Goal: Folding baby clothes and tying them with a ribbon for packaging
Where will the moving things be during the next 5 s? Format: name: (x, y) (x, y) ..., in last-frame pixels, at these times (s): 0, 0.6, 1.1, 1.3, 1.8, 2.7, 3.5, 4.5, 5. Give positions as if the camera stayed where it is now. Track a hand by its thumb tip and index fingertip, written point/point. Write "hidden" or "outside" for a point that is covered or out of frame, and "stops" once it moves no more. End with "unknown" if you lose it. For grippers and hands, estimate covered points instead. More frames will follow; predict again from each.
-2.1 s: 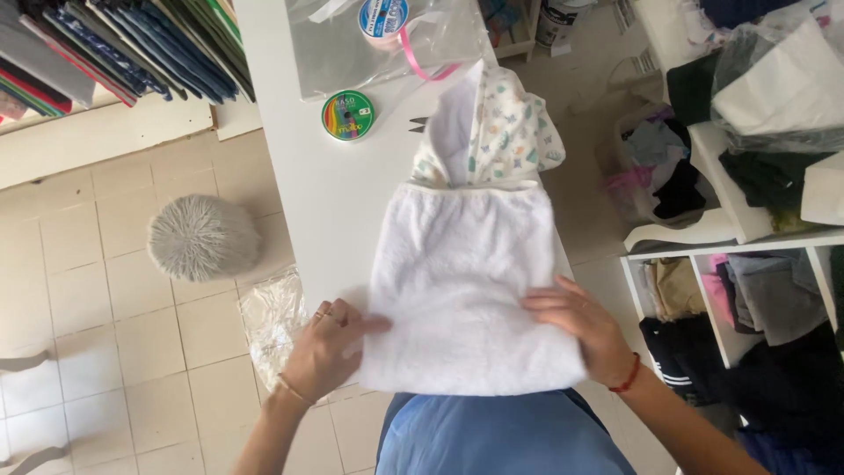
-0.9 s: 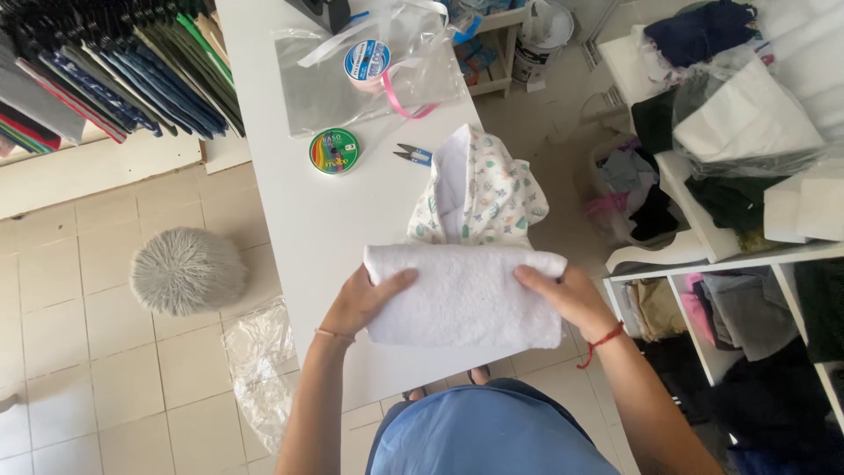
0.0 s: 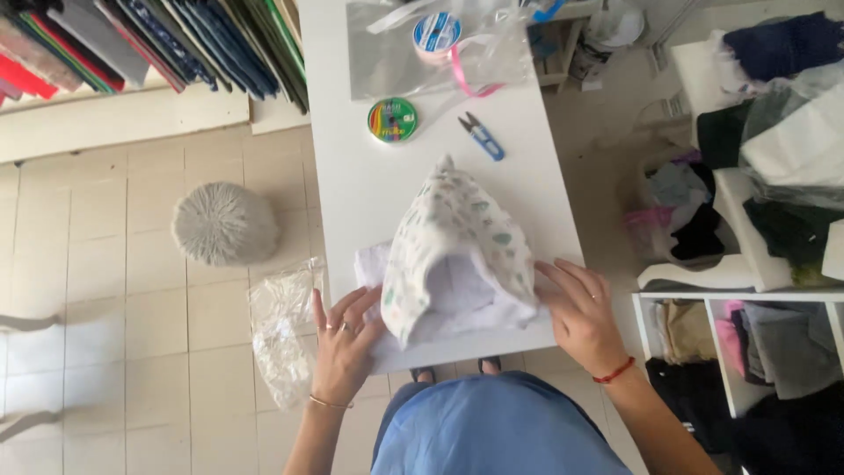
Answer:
white baby towel with patterned hood: (455, 264) (456, 275) (458, 284) (458, 285) (458, 280) (442, 285) (449, 315) (441, 308) (438, 296)
left hand: (356, 323)/(385, 309) (371, 339)/(374, 296) (375, 316)/(369, 312) (367, 316)/(356, 299) (367, 276)/(380, 285) (412, 366)/(344, 325) (355, 396)/(376, 365) (363, 335)/(360, 345) (450, 224)/(424, 222)
right hand: (557, 291)/(533, 289) (573, 284)/(556, 267) (546, 277)/(563, 262) (540, 290)/(565, 249) (553, 254)/(542, 262) (527, 351)/(549, 267) (567, 348)/(566, 344) (531, 292)/(516, 280) (441, 347)/(419, 322)

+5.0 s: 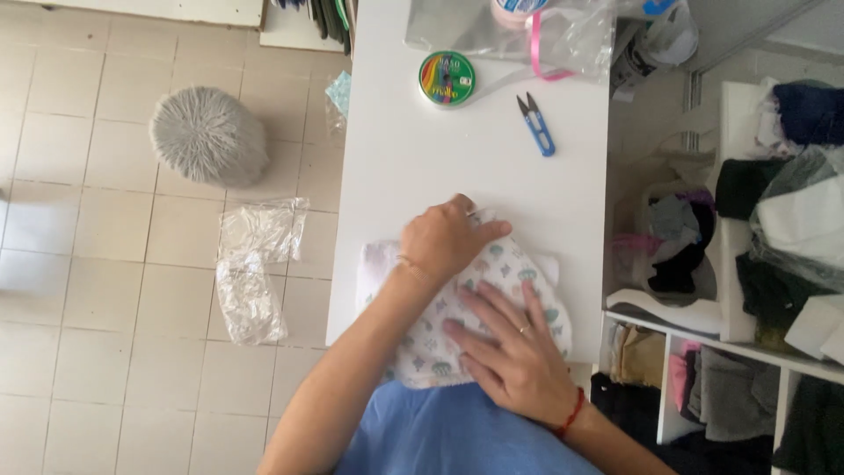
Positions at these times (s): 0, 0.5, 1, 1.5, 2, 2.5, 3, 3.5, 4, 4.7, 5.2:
white baby towel with patterned hood: (468, 297) (473, 290) (463, 308) (465, 314) (470, 306) (474, 310) (471, 305) (471, 310) (468, 300) (472, 323) (468, 310)
left hand: (499, 223)/(465, 210) (492, 185)/(469, 188) (389, 398)/(349, 362) (349, 369)/(358, 369) (343, 325)/(351, 334) (368, 311)/(377, 319) (361, 312)/(375, 323) (374, 320)/(365, 315) (388, 375)/(370, 329) (376, 375)/(378, 380) (377, 331)/(373, 319)
right hand: (463, 354)/(449, 324) (462, 345)/(451, 312) (573, 370)/(577, 327) (568, 375)/(562, 377) (581, 322)/(568, 324) (565, 293)/(548, 294) (556, 301)/(545, 293) (570, 313)/(563, 302) (572, 387)/(592, 313) (564, 392)/(551, 378) (478, 363)/(478, 321)

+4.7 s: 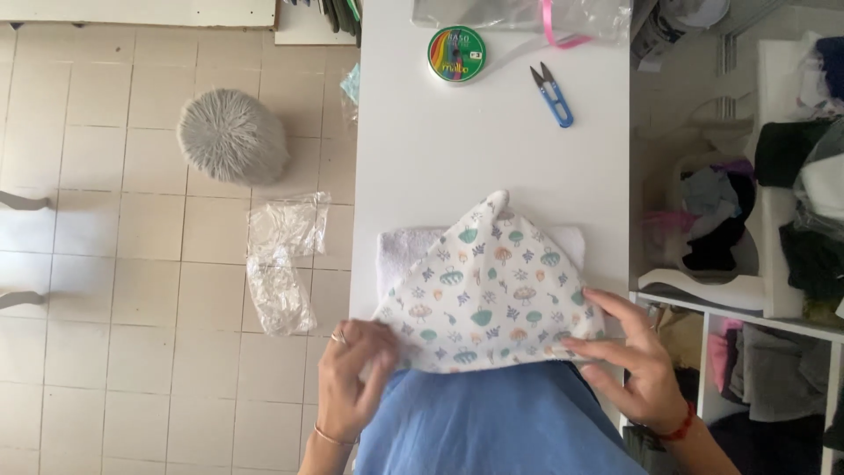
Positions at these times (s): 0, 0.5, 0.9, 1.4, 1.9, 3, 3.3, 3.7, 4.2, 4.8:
white baby towel with patterned hood: (483, 288) (479, 277) (482, 276) (500, 275) (505, 271) (528, 240) (576, 255) (589, 259) (571, 244) (580, 234)
left hand: (390, 343)/(393, 349) (391, 304)/(387, 292) (488, 204)/(469, 186) (493, 178)/(476, 192) (477, 322)/(475, 283) (509, 346)/(501, 345) (603, 360)/(572, 382) (596, 361)/(606, 356) (563, 342)/(536, 350) (567, 330)/(562, 327)
right hand: (582, 354)/(569, 341) (492, 329)/(490, 287) (482, 323)/(473, 285) (510, 321)/(511, 282) (548, 330)/(551, 301) (625, 210)/(605, 166) (644, 188)/(616, 153) (643, 139)/(645, 161) (616, 153)/(585, 139) (579, 160)/(533, 140)

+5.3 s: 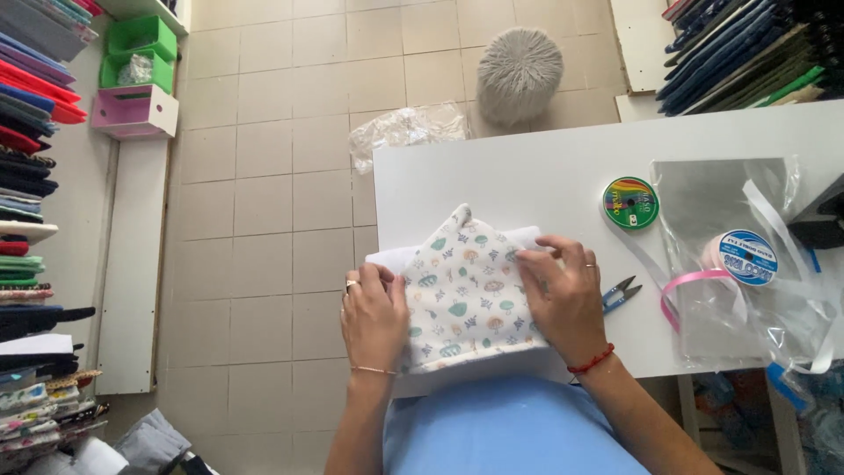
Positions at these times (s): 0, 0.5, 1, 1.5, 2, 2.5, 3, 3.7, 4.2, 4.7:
white satin ribbon: (651, 267) (651, 267) (651, 267) (651, 267) (651, 267) (756, 282) outside (811, 284) stops
left hand: (398, 275)/(390, 277) (461, 203)/(449, 215) (460, 207)/(442, 202) (477, 328)/(458, 273) (503, 339)/(516, 326) (639, 370)/(662, 371) (679, 378)/(704, 385) (681, 354)/(702, 360) (704, 351)/(726, 357) (684, 337)/(704, 330)
right hand: (518, 264)/(515, 258) (439, 320)/(449, 256) (439, 336)/(467, 251) (509, 336)/(532, 275) (840, 356)/outside (822, 305)/(831, 279) outside outside outside outside

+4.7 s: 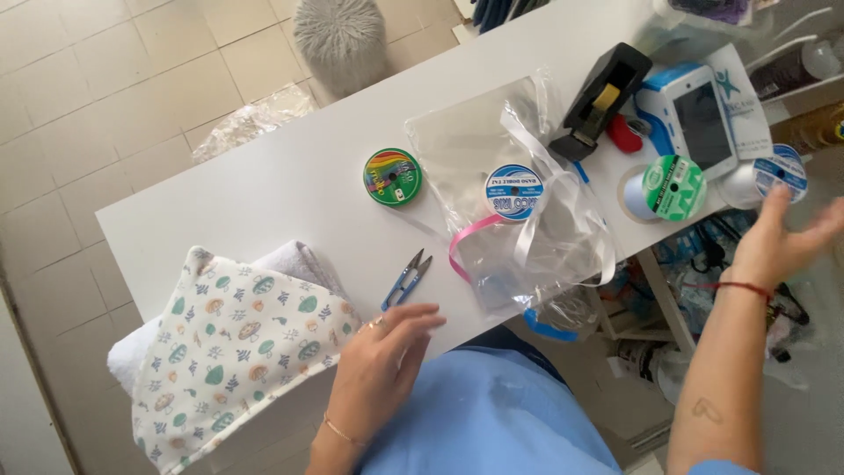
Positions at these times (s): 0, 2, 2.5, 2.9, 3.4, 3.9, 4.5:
green-labelled ribbon spool: (393, 178) (299, 162) (419, 235) (375, 147) (408, 154) stops
white satin ribbon: (531, 227) (563, 183) (618, 207) (581, 226) (490, 271) (354, 350) (329, 288)
left hand: (422, 329)/(438, 315) (296, 174)/(314, 160) (380, 257)/(443, 209) (396, 184)/(378, 126) (453, 276)/(458, 277) unknown
right hand: (784, 191)/(830, 202) (809, 210)/(786, 219) (754, 198)/(750, 176) unknown

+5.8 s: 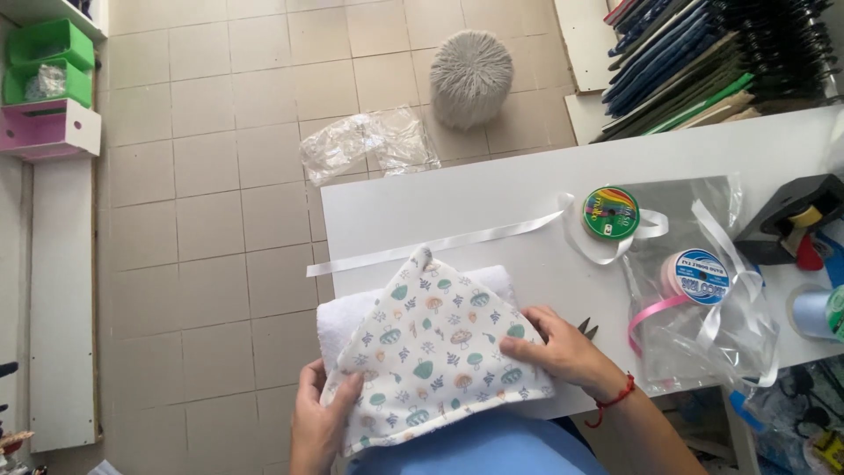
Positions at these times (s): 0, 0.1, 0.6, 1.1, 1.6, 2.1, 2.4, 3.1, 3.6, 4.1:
white baby towel with patterned hood: (429, 350) (435, 344) (486, 225) (487, 226) (487, 226) (487, 226) (489, 225) (519, 163) (489, 245) (489, 245)
white satin ribbon: (488, 235) (488, 235) (381, 257) (361, 263) (327, 263) (373, 259) (388, 252) (388, 252) (383, 258) (373, 263)
left hand: (358, 377)/(341, 363) (359, 367)/(341, 350) (375, 263)/(378, 246) (320, 268)/(323, 282) (199, 274)/(212, 287) (328, 266)/(322, 248) (372, 239)/(384, 230) (413, 137)/(453, 162) (368, 248)/(378, 248) (350, 257)/(326, 251)
right hand: (505, 346)/(505, 324) (518, 337)/(509, 310) (583, 210)/(570, 214) (590, 232)/(591, 219) (597, 240)/(601, 229) (648, 224)/(645, 219) (598, 208)/(582, 201) (633, 123)/(618, 146) (595, 226)/(586, 217) (597, 237)/(617, 235)

